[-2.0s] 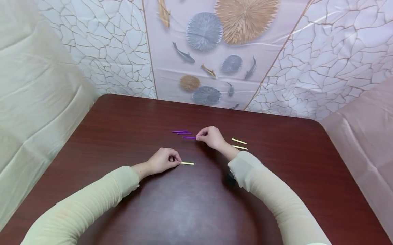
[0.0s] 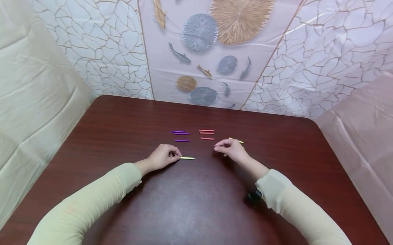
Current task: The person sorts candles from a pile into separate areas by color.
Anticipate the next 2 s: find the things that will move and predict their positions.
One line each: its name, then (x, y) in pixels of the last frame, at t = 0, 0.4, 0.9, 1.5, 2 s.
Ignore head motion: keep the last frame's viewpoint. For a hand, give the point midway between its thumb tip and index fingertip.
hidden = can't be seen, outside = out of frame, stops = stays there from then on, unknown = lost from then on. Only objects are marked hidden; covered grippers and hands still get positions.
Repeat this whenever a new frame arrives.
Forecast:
yellow-green candle: (187, 158) (195, 155) (215, 151) (236, 150) (239, 152)
left hand: (185, 157) (194, 154) (213, 150) (234, 149) (236, 150)
right hand: (218, 148) (229, 154) (240, 162) (249, 163) (249, 163)

